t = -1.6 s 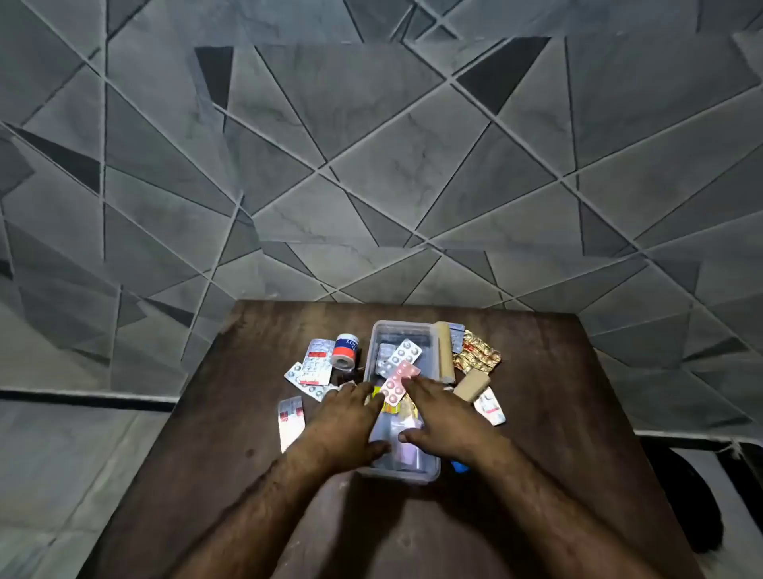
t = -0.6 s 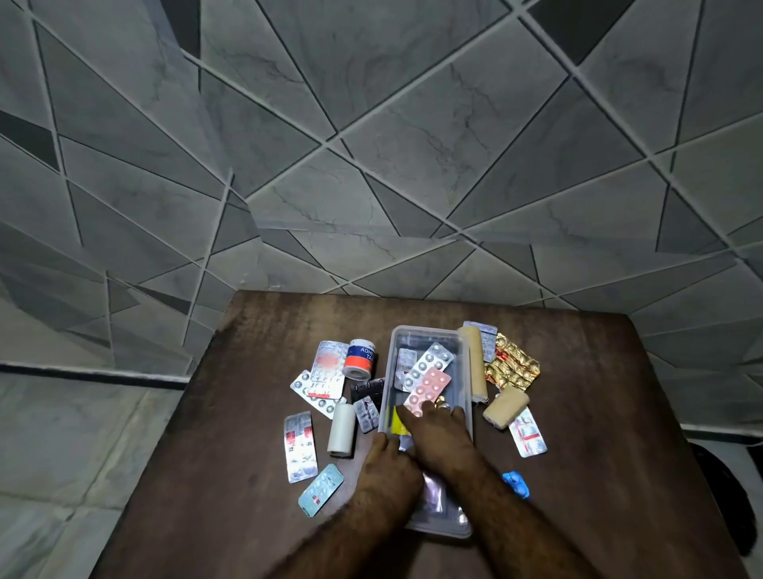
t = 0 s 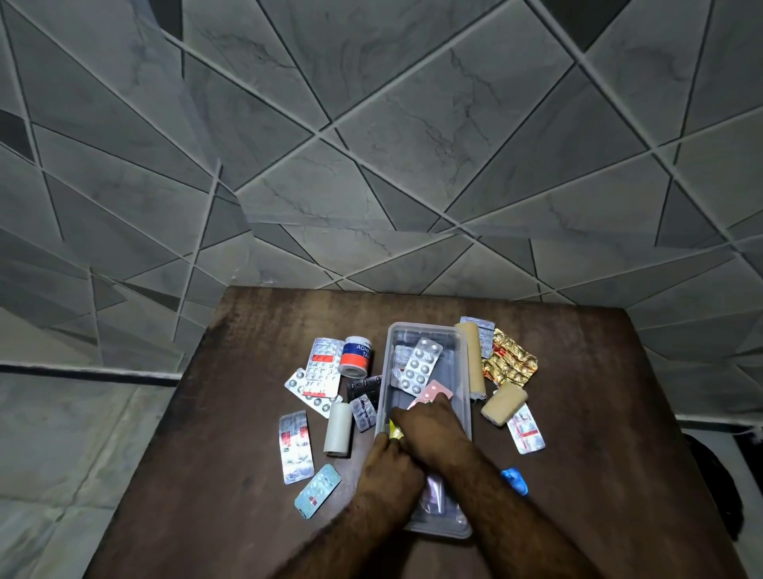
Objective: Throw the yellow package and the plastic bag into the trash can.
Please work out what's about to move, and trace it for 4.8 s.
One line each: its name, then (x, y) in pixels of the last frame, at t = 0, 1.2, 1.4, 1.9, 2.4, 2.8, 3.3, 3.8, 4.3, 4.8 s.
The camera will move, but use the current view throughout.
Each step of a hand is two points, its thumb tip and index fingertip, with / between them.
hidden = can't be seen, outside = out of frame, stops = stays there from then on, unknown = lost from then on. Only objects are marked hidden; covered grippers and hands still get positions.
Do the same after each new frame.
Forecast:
yellow package: (395, 430) (393, 423) (397, 424) (441, 385) (568, 449) outside outside outside outside (748, 475)
clear plastic bag: hidden (414, 467) (416, 462) (414, 425) (513, 467) (712, 537) outside outside outside (700, 466)
left hand: (399, 514)/(392, 496) (388, 460)/(394, 444) (397, 459)/(393, 461) (398, 416)/(391, 428) (507, 427)/(514, 419) outside outside outside outside (729, 468)/(710, 465)
right hand: (404, 434)/(398, 412) (393, 438)/(389, 409) (392, 424)/(393, 410) (451, 371)/(454, 376) (579, 456)/(592, 450) outside outside outside outside (754, 482)/(753, 478)

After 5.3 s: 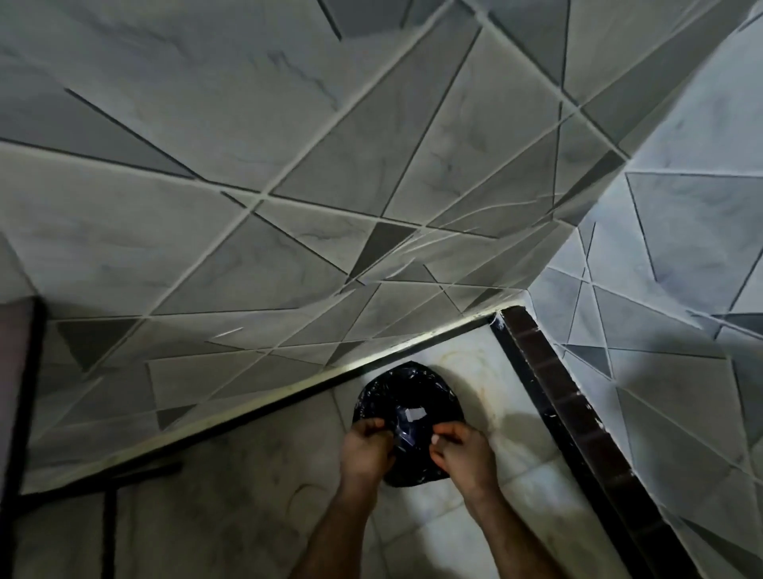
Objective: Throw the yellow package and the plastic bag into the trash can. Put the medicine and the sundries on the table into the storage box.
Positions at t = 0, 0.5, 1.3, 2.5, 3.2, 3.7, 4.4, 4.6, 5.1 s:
left hand: (388, 439)/(388, 427) (335, 402)/(332, 379) unknown
right hand: (433, 445)/(428, 439) (374, 412)/(372, 386) unknown

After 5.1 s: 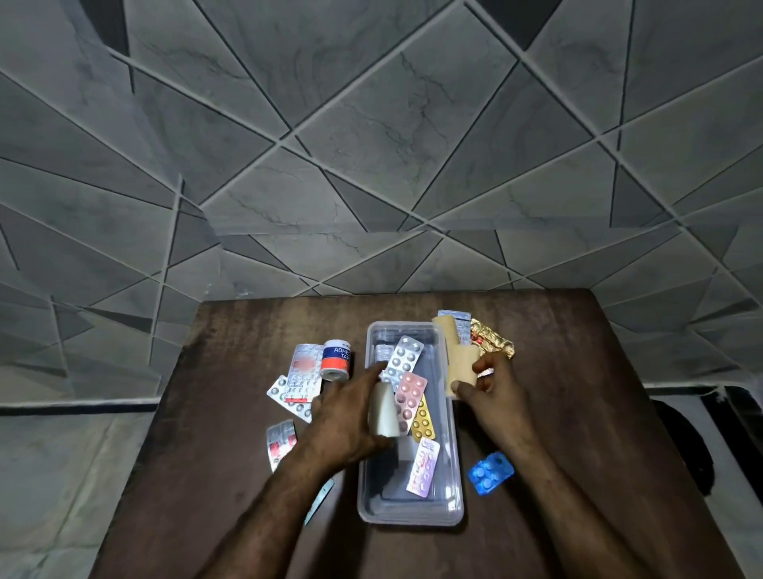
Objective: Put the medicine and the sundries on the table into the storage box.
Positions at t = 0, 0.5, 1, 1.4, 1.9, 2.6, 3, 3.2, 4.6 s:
white bandage roll: (384, 409) (389, 465) (382, 460) stops
short tan bandage roll: (463, 369) (419, 435) (420, 443) stops
long tan bandage roll: (447, 335) (447, 335) (447, 335) (449, 342) (454, 340) (425, 358) (418, 366) (426, 382) (429, 386)
red and blue adhesive tape spool: (336, 361) (336, 361) (336, 361) (341, 360) (334, 357) (398, 366) (397, 378) stops
teal blister pack: (320, 500) (320, 500) (320, 500) (320, 500) (320, 500) (320, 500) (320, 500) (320, 500) (321, 460)
left hand: (394, 439)/(383, 357) (387, 483)/(401, 405) (338, 367)/(323, 343) (342, 378)/(343, 330) (334, 372)/(327, 330) (390, 382)/(395, 338) (389, 400)/(392, 351) (388, 390)/(379, 347) (336, 482)/(321, 458)
right hand: (454, 386)/(472, 371) (417, 432)/(426, 418) (465, 373)/(472, 373) (448, 365)/(464, 365) (456, 364)/(463, 369) (421, 391)/(435, 392) (417, 386)/(432, 386) (433, 388)/(442, 389) (490, 475)/(508, 471)

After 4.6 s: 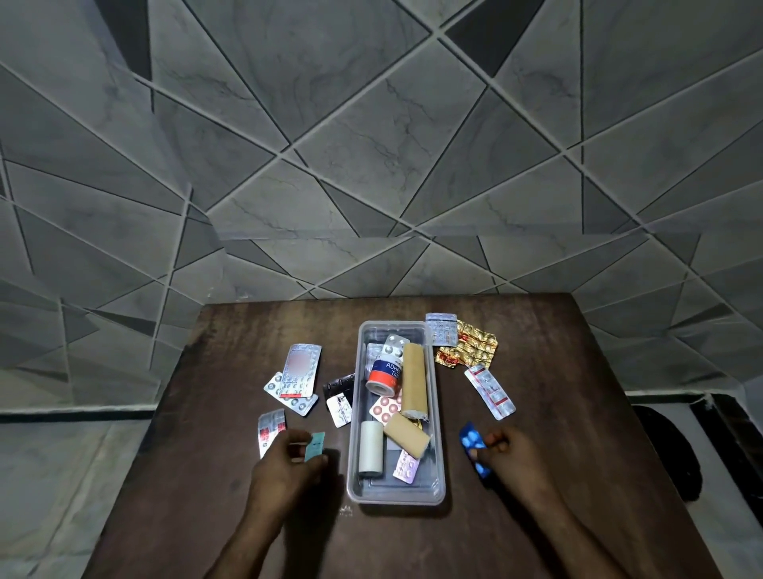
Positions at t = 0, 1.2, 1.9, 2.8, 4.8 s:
teal blister pack: (314, 448) (387, 469) stops
bright blue blister pack: (475, 449) (401, 471) stops
silver medicine strip with red band: (271, 431) (274, 425) (273, 426) (371, 398) (385, 403)
white medicine strip with red markings: (490, 392) (480, 375) (479, 384) (406, 401) (406, 412)
small grey blister pack: (340, 409) (340, 409) (340, 409) hidden (337, 379)
left hand: (327, 465)/(313, 443) (299, 440)/(285, 428) (286, 447)/(266, 435) (381, 396)/(362, 380) (330, 372)/(332, 366)
right hand: (471, 459)/(488, 455) (464, 403)/(469, 399) (482, 410)/(494, 398) (399, 407)/(420, 409) (476, 352)/(472, 355)

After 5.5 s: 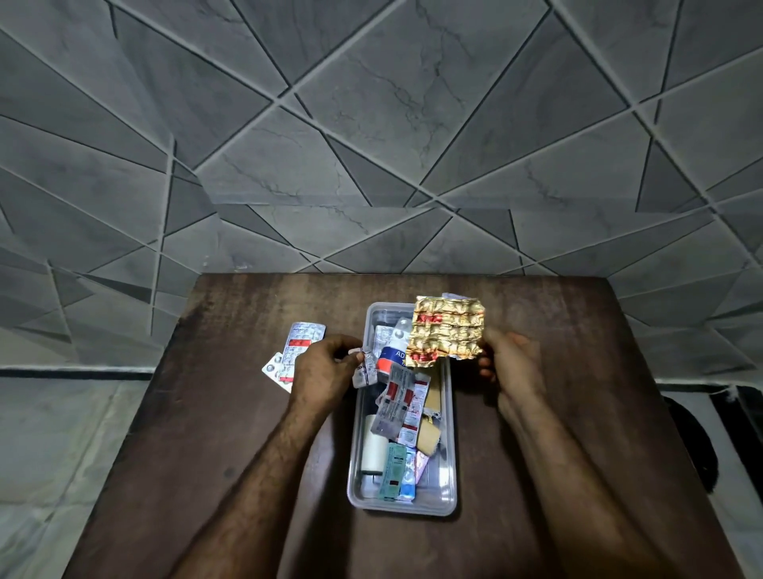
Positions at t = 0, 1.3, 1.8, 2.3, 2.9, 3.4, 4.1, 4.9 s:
gold foil medicine strip: (446, 330) (406, 347) stops
large silver blister pack with red stripes: (300, 347) (306, 338) (310, 340) (314, 343) (334, 355) (375, 434) (383, 454) (376, 446)
pale silver-blue blister pack: hidden (457, 311) (457, 309) (456, 306) (462, 331) (425, 405) (426, 416) (423, 411)
left hand: (362, 353)/(362, 345) (316, 358)/(300, 354) (316, 350)/(303, 343) (300, 343)/(304, 333) (318, 364)/(316, 347) (352, 432)/(355, 415) (372, 431)/(369, 413) (361, 394)/(357, 365)
right hand: (480, 331)/(477, 339) (459, 317)/(477, 324) (451, 321)/(476, 320) (456, 320)/(458, 321) (473, 344)/(482, 340) (442, 420)/(449, 415) (437, 430)/(442, 416) (423, 421)/(426, 393)

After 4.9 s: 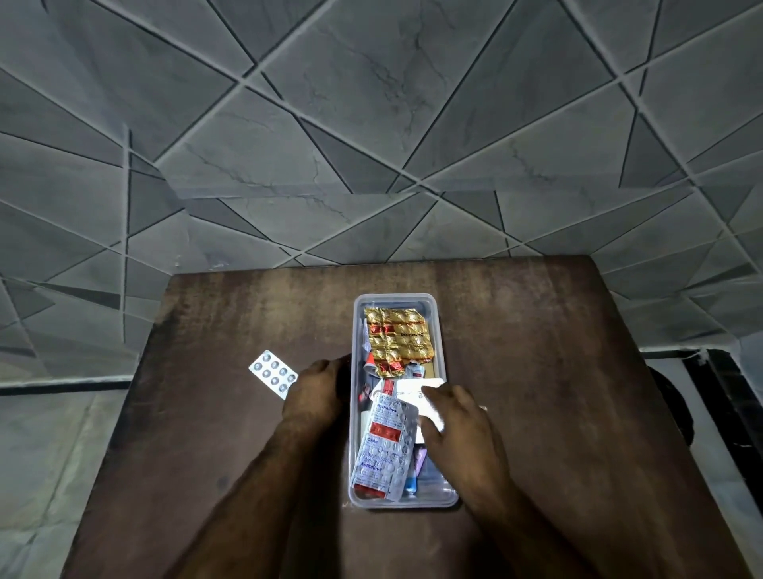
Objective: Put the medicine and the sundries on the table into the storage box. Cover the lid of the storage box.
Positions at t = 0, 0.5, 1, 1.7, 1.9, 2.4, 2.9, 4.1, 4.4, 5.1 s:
black blister pack with silver back: (342, 374) (324, 357) (382, 397) (421, 472) stops
white blister pack of round pills: (274, 374) (274, 374) (274, 374) (274, 374) (274, 374) (277, 374) (273, 366) (410, 382) stops
left hand: (355, 390)/(349, 360) (316, 365)/(314, 362) (369, 407)/(374, 403) (419, 455)/(405, 433) (382, 412)/(375, 407) (304, 384)/(280, 391) (304, 378)/(288, 387) (354, 383)/(353, 380) (355, 392)/(364, 402) (365, 402)/(362, 399)
right hand: (422, 414)/(422, 385) (420, 420)/(415, 398) (438, 404)/(438, 386) (438, 429)/(433, 410) (437, 428)/(434, 407) (438, 416)/(433, 400) (441, 411)/(440, 396) (446, 396)/(440, 397) (441, 392)/(434, 397) (440, 396)/(446, 410)

